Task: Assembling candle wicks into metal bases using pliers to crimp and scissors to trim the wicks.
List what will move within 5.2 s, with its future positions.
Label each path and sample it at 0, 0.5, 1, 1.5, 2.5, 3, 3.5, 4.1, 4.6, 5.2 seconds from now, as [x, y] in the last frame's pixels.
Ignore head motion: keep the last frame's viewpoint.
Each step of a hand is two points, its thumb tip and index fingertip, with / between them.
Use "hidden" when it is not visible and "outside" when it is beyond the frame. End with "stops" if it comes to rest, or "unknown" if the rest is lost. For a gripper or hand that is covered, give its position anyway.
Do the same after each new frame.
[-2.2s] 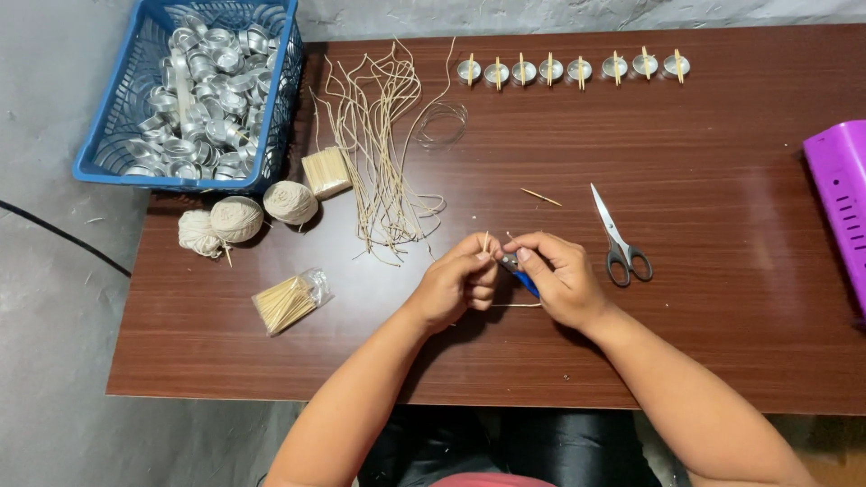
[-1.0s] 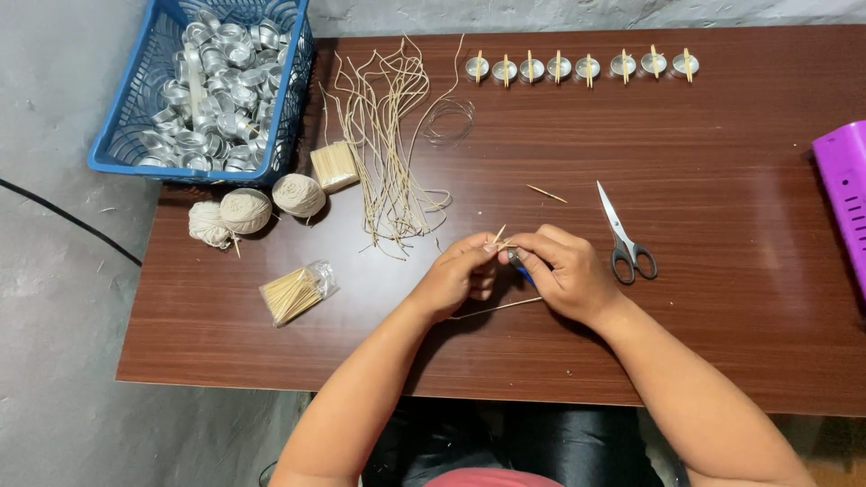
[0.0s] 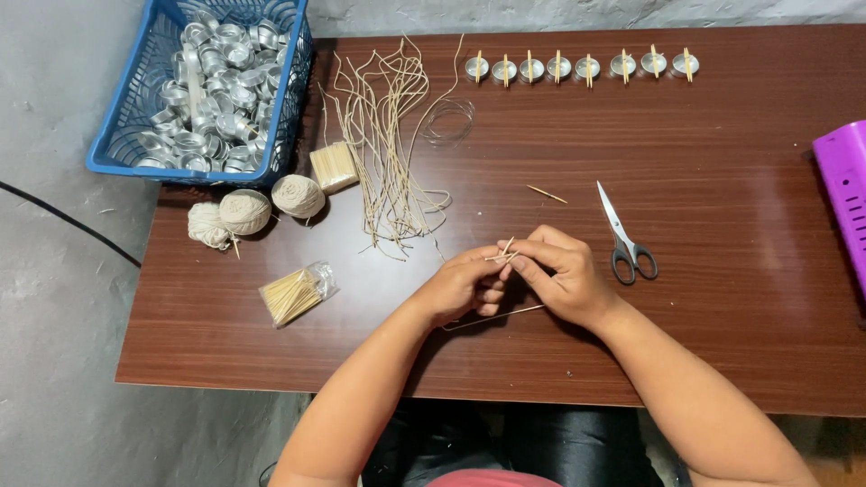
left hand: [507, 259]/[508, 272] [509, 261]/[514, 277] [511, 258]/[518, 271] [507, 252]/[508, 273] [510, 252]/[507, 275] [511, 254]/[507, 272] [514, 257]/[516, 281] [506, 259]/[509, 275] [510, 261]/[503, 276] [502, 251]/[489, 269]

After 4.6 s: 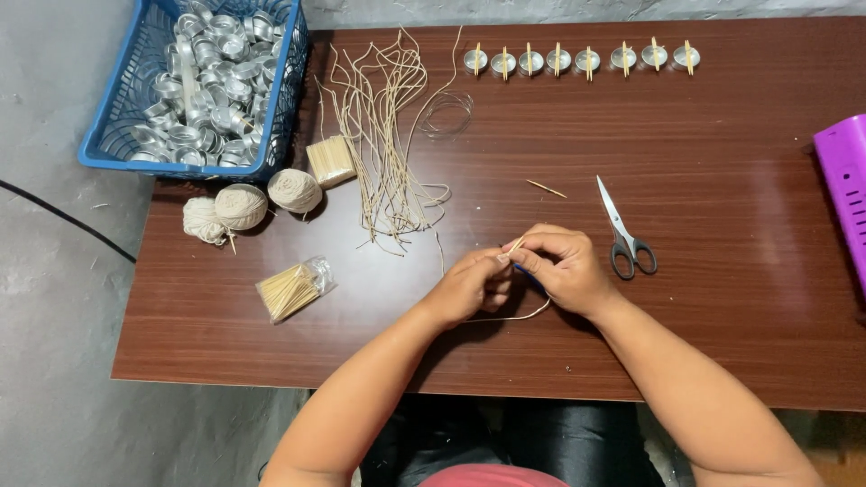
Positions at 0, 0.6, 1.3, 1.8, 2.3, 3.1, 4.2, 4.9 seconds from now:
long beige wick string: [511, 318] [511, 317] [511, 311] [538, 324] [541, 333] [542, 333] [537, 339] [538, 331]
pair of wooden toothpicks: [514, 248] [504, 237] [497, 230] [515, 254] [515, 255] [522, 251] [520, 251] [520, 244]
left hand: [509, 256]/[502, 271] [502, 246]/[489, 264] [492, 240]/[478, 259] [511, 260]/[503, 288] [510, 257]/[507, 285] [521, 262]/[528, 251] [515, 257]/[523, 255] [513, 252]/[521, 250]
right hand: [508, 250]/[506, 255] [510, 247]/[502, 241] [521, 233]/[517, 221] [519, 250]/[513, 249] [520, 247]/[517, 251] [531, 242]/[527, 246] [525, 243]/[521, 246] [525, 237]/[522, 226]

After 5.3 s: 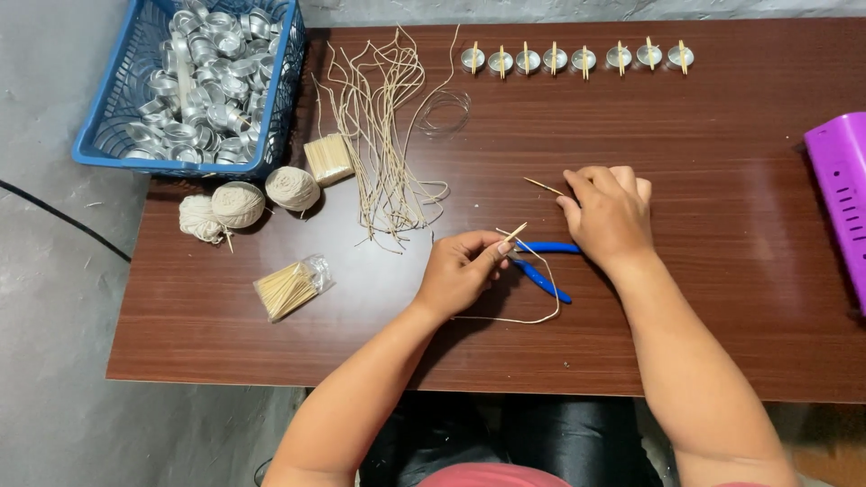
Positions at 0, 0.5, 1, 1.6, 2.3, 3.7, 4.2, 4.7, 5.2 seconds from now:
long beige wick string: [530, 322] [526, 317] [537, 324] [536, 323] [531, 326] [526, 340] [528, 340] [528, 334] [527, 332]
single wooden toothpick: [544, 185] [546, 184] [535, 223] [530, 225] [534, 232] [528, 265] [528, 262] [526, 258] [529, 252]
right hand: [564, 199]/[567, 178] [555, 192]/[558, 188] [545, 223]/[532, 218] [547, 227]/[528, 228] [528, 236]/[518, 226] [523, 257]/[511, 253] [531, 254]/[518, 259] [524, 255]/[514, 257] [523, 256]/[520, 214]

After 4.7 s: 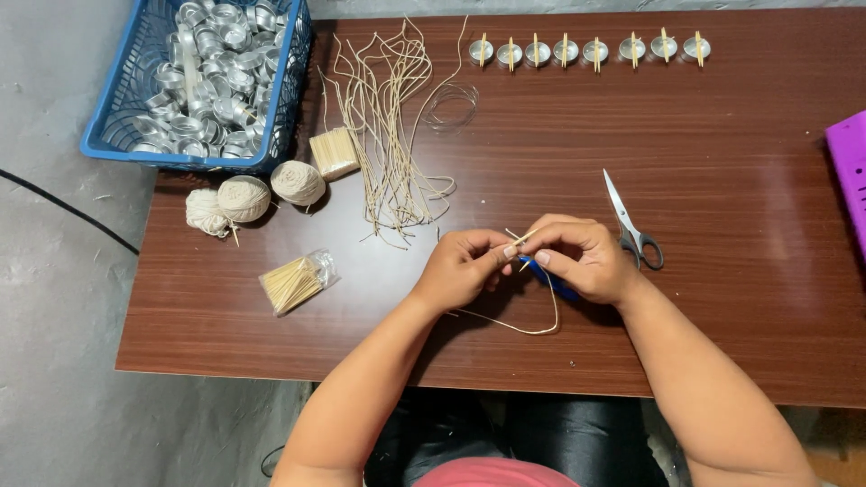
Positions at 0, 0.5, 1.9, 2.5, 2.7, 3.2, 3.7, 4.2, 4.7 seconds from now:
long beige wick string: [534, 333] [534, 330] [518, 340] [518, 341] [517, 339] [518, 340] [518, 339] [517, 342] [518, 347]
right hand: [532, 252]/[521, 254] [531, 253]/[528, 211] [529, 250]/[525, 244] [530, 249]/[528, 247] [530, 248]/[524, 244] [533, 247]/[527, 241] [530, 254]/[530, 244] [527, 255]/[535, 236] [530, 254]/[521, 236]

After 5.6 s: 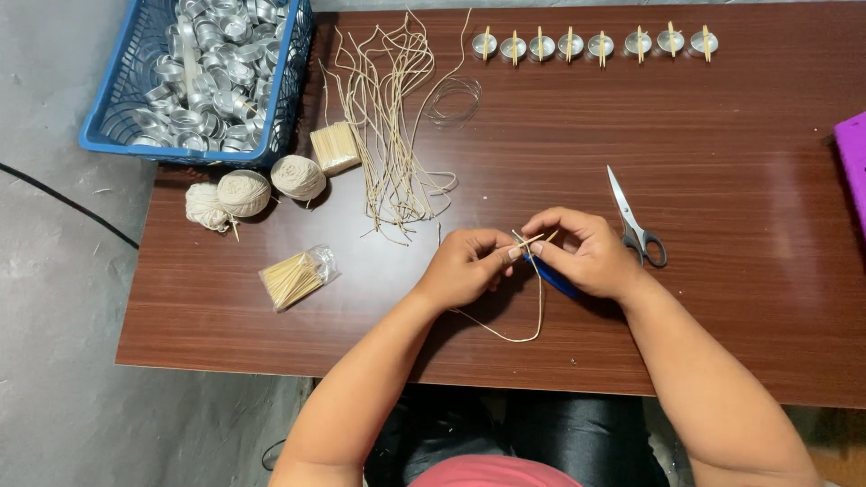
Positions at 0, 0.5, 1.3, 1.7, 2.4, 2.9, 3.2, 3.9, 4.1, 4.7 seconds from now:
long beige wick string: [517, 341] [511, 348] [510, 348] [510, 348] [510, 343] [509, 340] [510, 337] [505, 331] stops
pair of wooden toothpicks: [528, 242] [518, 250] [518, 248] [519, 247] [526, 249] [532, 261] [534, 265] stops
single wooden toothpick: [547, 241] [541, 248] [541, 250] [543, 248] [543, 243] [547, 246] [547, 247] [549, 249] [553, 251] [553, 257]
left hand: [516, 252]/[522, 254] [513, 250]/[517, 261] [514, 248]/[514, 270] [516, 245]/[512, 272] [522, 252]/[512, 267] [530, 267]/[511, 270] [528, 272]/[505, 272] [535, 283]/[514, 267] [534, 282]/[518, 266] [530, 279]/[509, 268]
right hand: [533, 245]/[523, 231] [529, 248]/[519, 248] [523, 253]/[518, 251] [524, 250]/[520, 245] [526, 247]/[522, 242] [529, 246]/[526, 253] [529, 247]/[528, 254] [535, 251]/[532, 257] [539, 255]/[532, 260] [533, 276]/[531, 266]

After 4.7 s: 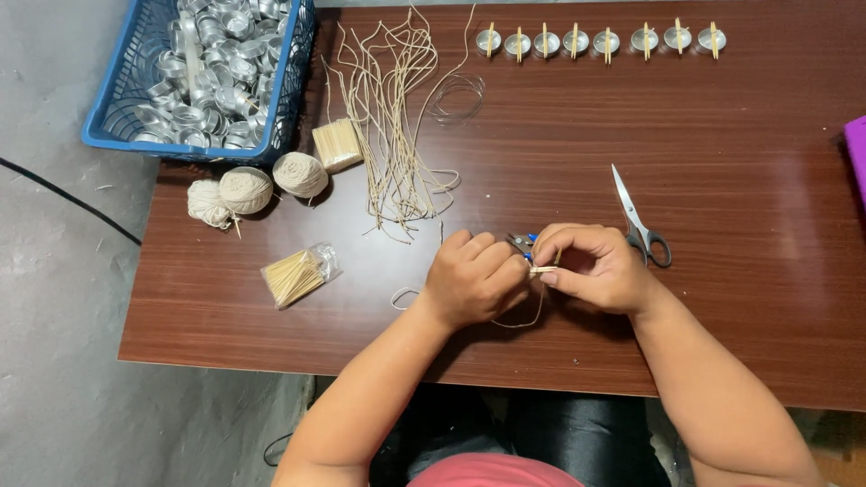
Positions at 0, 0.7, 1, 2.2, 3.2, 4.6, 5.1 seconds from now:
long beige wick string: [511, 326] [509, 301] [510, 306] [504, 316] [497, 318] [488, 334] [491, 316]
pair of wooden toothpicks: [543, 271] [538, 257] [540, 248] [530, 235] [532, 238] [541, 266] [522, 229]
single wooden toothpick: [558, 257] [554, 249] [556, 241] [543, 234] [544, 232] [553, 258] [534, 224]
left hand: [533, 279]/[513, 268] [525, 264]/[507, 261] [524, 256]/[518, 243] [518, 240]/[521, 250] [517, 242]/[517, 255] [529, 265]/[529, 276] [510, 230]/[515, 245]
right hand: [537, 277]/[534, 267] [534, 259]/[533, 257] [533, 250]/[534, 248] [533, 238]/[526, 230] [527, 241]/[528, 239] [532, 253]/[534, 261] [521, 234]/[519, 241]

